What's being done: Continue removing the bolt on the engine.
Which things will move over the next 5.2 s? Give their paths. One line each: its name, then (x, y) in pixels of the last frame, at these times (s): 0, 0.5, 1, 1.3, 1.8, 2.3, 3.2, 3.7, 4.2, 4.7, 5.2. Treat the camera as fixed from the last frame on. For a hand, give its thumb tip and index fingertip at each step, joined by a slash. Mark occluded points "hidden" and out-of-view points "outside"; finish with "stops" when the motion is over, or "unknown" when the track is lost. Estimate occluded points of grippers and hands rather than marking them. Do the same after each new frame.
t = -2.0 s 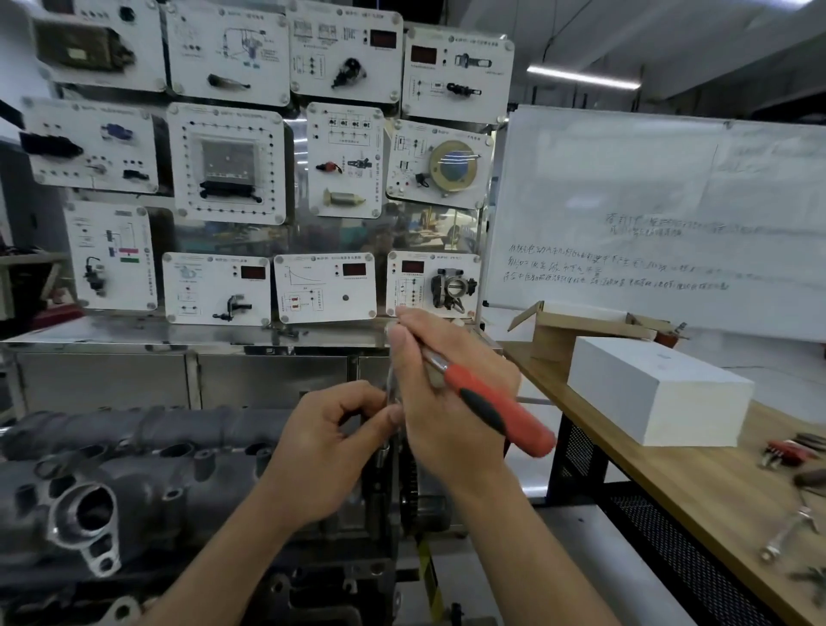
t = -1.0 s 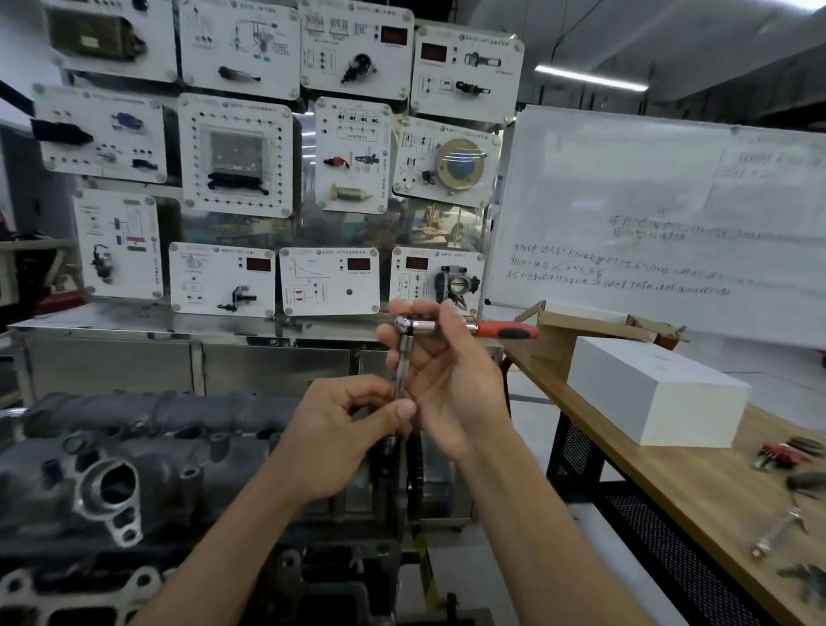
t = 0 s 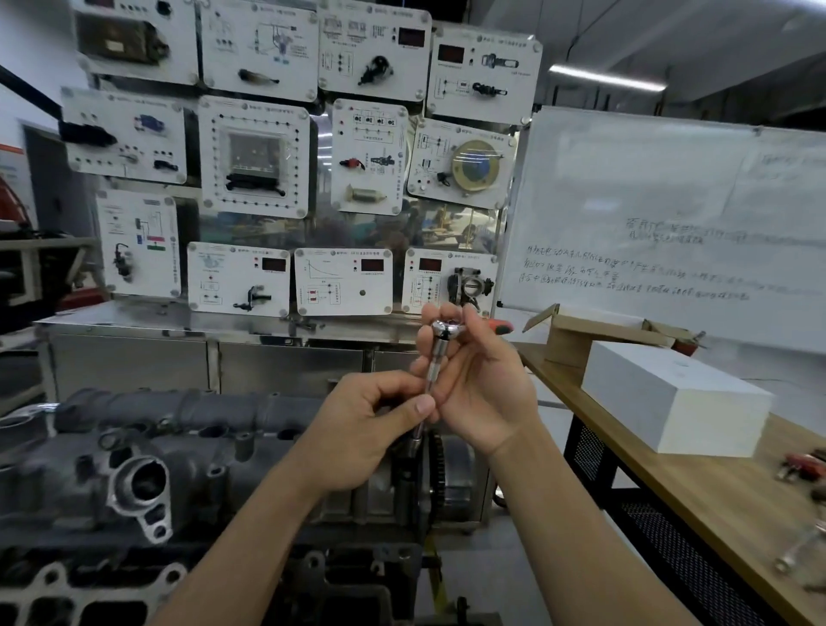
red-handled ratchet wrench with extension: (460, 329) (482, 341) (489, 338) (463, 361) (466, 330) (490, 339) (464, 327) (458, 366) (453, 320) (464, 336) (452, 359)
left hand: (430, 399)/(440, 410) (431, 398)/(417, 410) (424, 394)/(435, 417) (425, 399)/(432, 416) (424, 398)/(429, 417) (427, 385)/(447, 385) (429, 381)/(451, 380) (428, 379)/(444, 365) (422, 381)/(430, 372) (415, 376)/(436, 371) (421, 377)/(447, 387)
right hand: (459, 308)/(435, 307) (434, 319)/(419, 306) (458, 310)/(436, 308) (426, 321)/(414, 309) (453, 314)/(435, 308) (455, 318)/(432, 307) (460, 302)/(444, 298) (425, 331)/(415, 320) (439, 302)/(421, 304) (417, 314)/(396, 302) (427, 318)/(409, 313)

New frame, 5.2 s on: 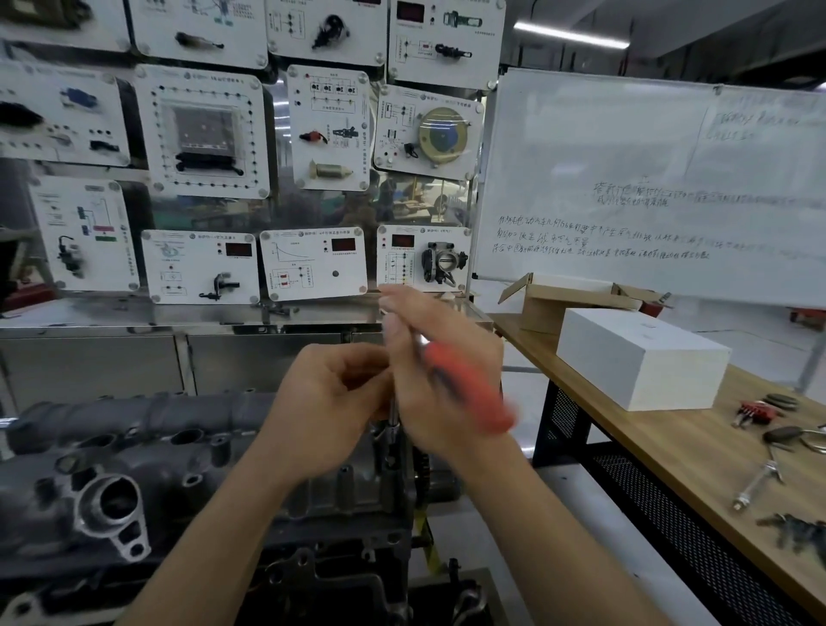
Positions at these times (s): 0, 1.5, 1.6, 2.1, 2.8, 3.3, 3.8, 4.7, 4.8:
red-handled ratchet wrench with extension: (429, 348) (441, 311) (470, 323) (432, 305) (448, 314) (445, 328) (433, 306) (440, 304) (452, 319)
left hand: (399, 367)/(426, 377) (408, 364)/(425, 360) (411, 362)/(419, 356) (405, 364)/(424, 356) (401, 348)/(407, 363) (399, 354)/(406, 349) (404, 362)/(423, 366) (399, 360)/(410, 353) (401, 358)/(404, 358)
right hand: (401, 310)/(382, 305) (433, 287)/(391, 302) (429, 297)/(401, 308) (420, 289)/(363, 307) (403, 301)/(380, 297) (403, 308)/(392, 295) (431, 289)/(416, 276) (413, 289)/(393, 287) (403, 300)/(386, 291)

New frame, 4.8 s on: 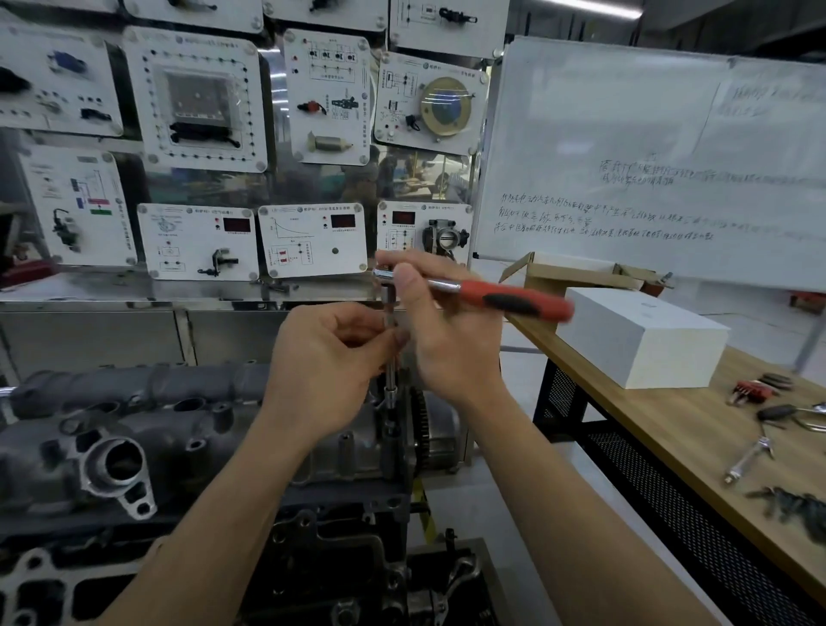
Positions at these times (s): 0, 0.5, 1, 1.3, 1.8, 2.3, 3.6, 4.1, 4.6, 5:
red-handled ratchet wrench with extension: (454, 288) (436, 278) (466, 296) (421, 272) (439, 311) (453, 272) (451, 277) (462, 304) (428, 272) (411, 299)
left hand: (402, 328)/(406, 327) (410, 344)/(434, 327) (412, 337)/(397, 340) (403, 332)/(426, 319) (408, 331)/(433, 337) (404, 316)/(427, 315) (403, 323)/(430, 323) (411, 316)/(420, 315) (418, 317)/(434, 324) (408, 305)/(412, 342)
right hand: (405, 268)/(387, 259) (422, 239)/(391, 236) (404, 263)/(389, 257) (425, 250)/(391, 256) (395, 279)/(390, 264) (424, 251)/(396, 253) (428, 259)/(402, 246) (411, 295)/(424, 265) (437, 251)/(394, 262) (386, 300)/(409, 264)

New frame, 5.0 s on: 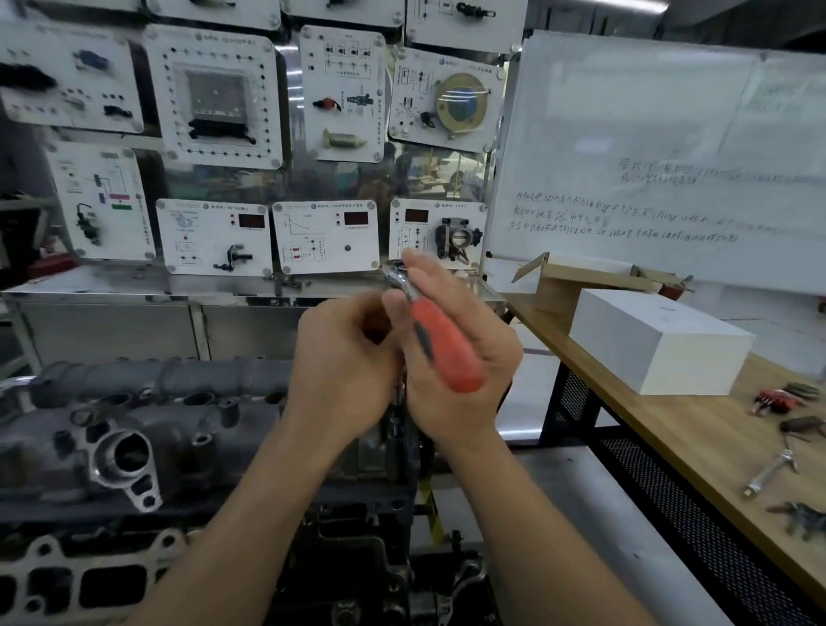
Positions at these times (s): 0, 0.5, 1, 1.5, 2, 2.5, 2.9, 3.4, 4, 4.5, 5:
red-handled ratchet wrench with extension: (418, 299) (468, 272) (428, 274) (403, 308) (468, 276) (443, 270) (390, 307) (438, 265) (473, 278) (447, 297) (444, 264)
left hand: (416, 306)/(419, 343) (408, 310)/(418, 322) (427, 321)/(447, 321) (413, 311)/(414, 337) (415, 320)/(433, 316) (416, 324)/(430, 325) (409, 309)/(417, 327) (412, 319)/(435, 317) (416, 322)/(424, 314) (428, 310)/(439, 321) (418, 313)/(435, 324)
right hand: (393, 300)/(417, 264) (436, 262)/(427, 261) (433, 254)/(390, 276) (384, 293)/(397, 270) (426, 257)/(405, 256) (439, 248)/(404, 250) (393, 292)/(402, 261) (441, 249)/(396, 252) (498, 235)/(473, 241) (416, 282)/(419, 255) (430, 241)/(405, 261)

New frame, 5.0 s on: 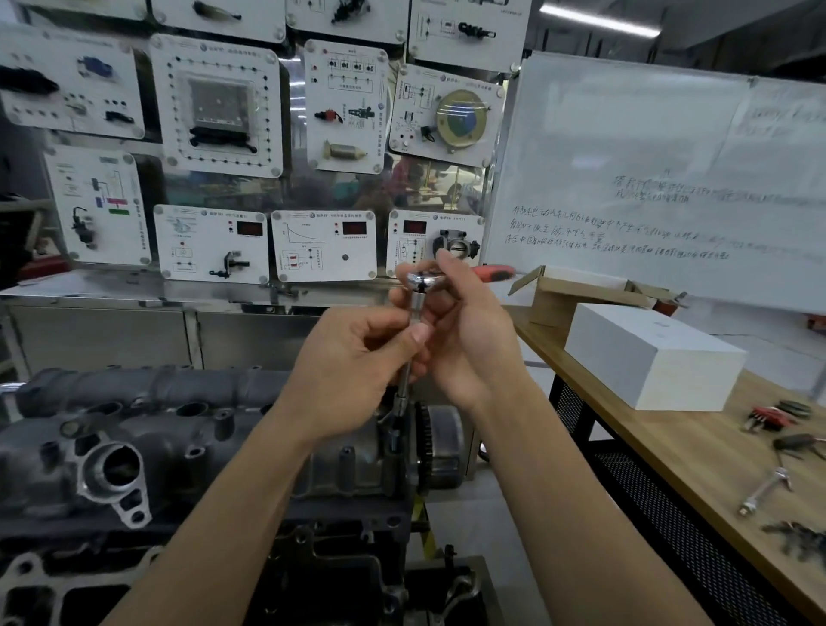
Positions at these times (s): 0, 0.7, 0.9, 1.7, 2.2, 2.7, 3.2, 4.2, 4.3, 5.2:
red-handled ratchet wrench with extension: (445, 278) (427, 282) (464, 293) (471, 313) (428, 281) (445, 313) (485, 294) (462, 311) (476, 287) (447, 284)
left hand: (419, 326)/(435, 338) (416, 332)/(439, 330) (412, 322)/(418, 327) (424, 320)/(421, 323) (419, 333)/(442, 326) (422, 327)/(418, 330) (423, 332)/(431, 327) (424, 326)/(423, 334) (424, 335)/(436, 348) (417, 328)/(437, 331)
right hand: (432, 254)/(407, 273) (434, 255)/(405, 265) (420, 277)/(414, 269) (428, 291)/(430, 271) (439, 261)/(403, 266) (407, 294)/(402, 277) (440, 277)/(423, 268) (421, 286)/(410, 270) (445, 268)/(414, 264) (454, 265)/(431, 259)

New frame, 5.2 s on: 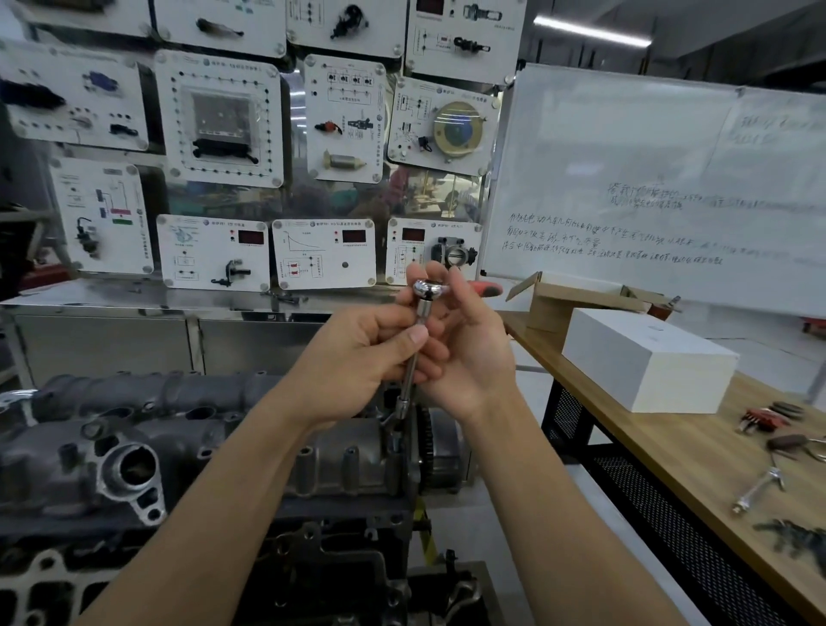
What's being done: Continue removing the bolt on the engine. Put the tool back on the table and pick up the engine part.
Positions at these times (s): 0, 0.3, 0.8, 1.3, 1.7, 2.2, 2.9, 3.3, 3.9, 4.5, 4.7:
red-handled ratchet wrench with extension: (445, 290) (430, 312) (458, 289) (420, 239) (351, 289) (349, 286) outside outside outside (823, 520) (823, 520)
long dark engine bolt: hidden hidden hidden (390, 430) (391, 434) (393, 391) outside outside hidden hidden hidden
left hand: (417, 332)/(436, 336) (418, 320)/(421, 346) (416, 327)/(424, 343) (381, 245)/(390, 258) (312, 257)/(339, 302) (299, 249)/(336, 297) outside outside (818, 488)/(812, 514) (734, 483)/(728, 482) (623, 406)/(626, 411)
right hand: (452, 272)/(430, 268) (404, 292)/(405, 280) (419, 270)/(402, 267) (385, 285)/(385, 277) (385, 446)/(384, 436) (408, 349)/(406, 354) outside outside outside outside (623, 433)/(630, 464)

